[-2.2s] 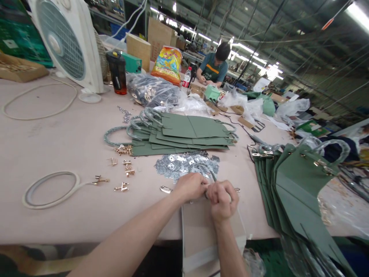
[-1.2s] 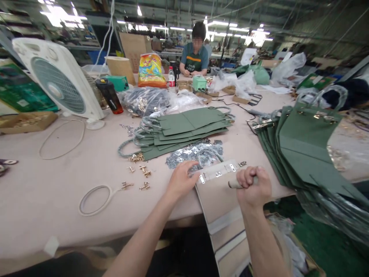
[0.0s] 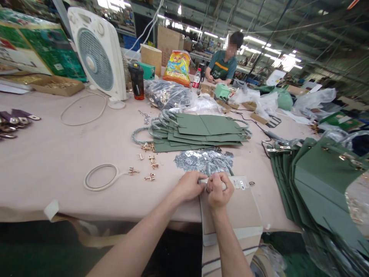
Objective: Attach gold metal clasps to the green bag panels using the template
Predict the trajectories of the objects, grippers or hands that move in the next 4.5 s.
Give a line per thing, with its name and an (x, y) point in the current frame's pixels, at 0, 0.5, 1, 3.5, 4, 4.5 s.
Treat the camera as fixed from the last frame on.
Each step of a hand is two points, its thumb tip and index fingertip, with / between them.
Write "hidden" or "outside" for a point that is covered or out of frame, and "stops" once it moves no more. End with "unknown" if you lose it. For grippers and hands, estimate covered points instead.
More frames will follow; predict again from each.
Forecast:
green bag panel with beige backing: (234, 219) (236, 219) (232, 218) hidden hidden (246, 249)
cream tape strip with backing: (66, 223) (66, 223) (66, 223) (66, 223) (19, 267) outside
left hand: (206, 188)/(210, 184) (212, 201)/(210, 182) (212, 199)/(209, 185) (71, 201)/(63, 187) (34, 215)/(41, 211) outside

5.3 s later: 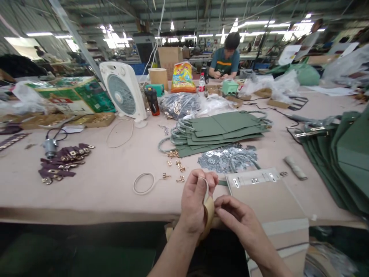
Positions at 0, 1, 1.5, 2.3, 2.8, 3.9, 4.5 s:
cream tape strip with backing: (208, 212) (195, 211) (200, 230) (219, 194) (227, 189) (204, 227) (247, 198)
left hand: (204, 179)/(204, 183) (206, 171)/(201, 157) (216, 185)/(216, 161) (224, 188)/(228, 193) (226, 189)/(232, 200) (226, 189)/(227, 201) (244, 185)/(243, 199)

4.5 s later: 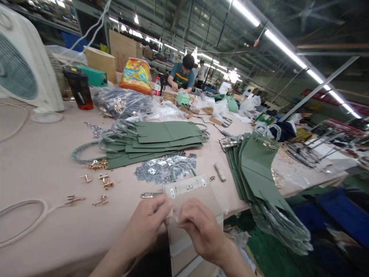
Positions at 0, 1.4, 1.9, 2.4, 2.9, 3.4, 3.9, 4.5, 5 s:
green bag panel with beige backing: (193, 219) (196, 216) (200, 210) (197, 238) (197, 238) (197, 238) (197, 238) (194, 223) (193, 221)
cream tape strip with backing: (172, 215) (180, 208) (182, 202) (183, 197) (184, 215) (187, 219) (163, 233) (164, 230) (150, 255)
left hand: (171, 201)/(169, 217) (184, 198)/(185, 207) unknown
right hand: (186, 217)/(182, 222) (201, 184)/(200, 176) (200, 175)/(201, 176) (205, 173)/(202, 172) (186, 214)/(183, 213) (193, 217)/(189, 220) (202, 207)/(203, 212) (189, 186)/(188, 187) (191, 180)/(188, 177)

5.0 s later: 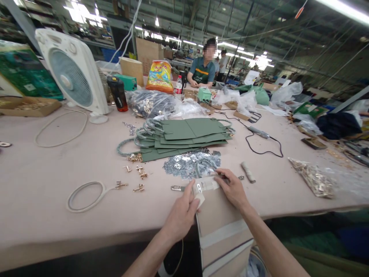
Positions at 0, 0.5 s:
green bag panel with beige backing: (222, 219) (220, 237)
cream tape strip with backing: (182, 242) (162, 269)
left hand: (198, 200)/(195, 181) (198, 207)/(201, 214)
right hand: (218, 178)/(215, 175) (200, 206)/(197, 209)

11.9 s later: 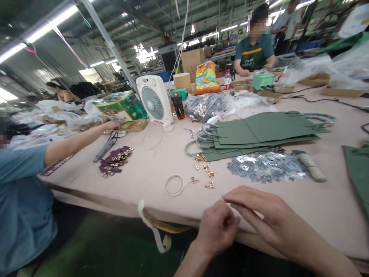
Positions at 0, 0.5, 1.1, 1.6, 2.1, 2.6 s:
thin white tape roll: (174, 185) (173, 184) (189, 191) (192, 191) (189, 193) (188, 193)
left hand: (220, 209)/(220, 213) (182, 190)/(186, 184) (195, 204)/(201, 200) (197, 203)/(203, 198) (197, 203)/(199, 194) (199, 202)/(204, 196)
right hand: (238, 208)/(223, 203) (225, 198)/(219, 197) (206, 211)/(203, 198) (204, 203)/(201, 199) (204, 203)/(201, 192) (207, 202)/(202, 203)

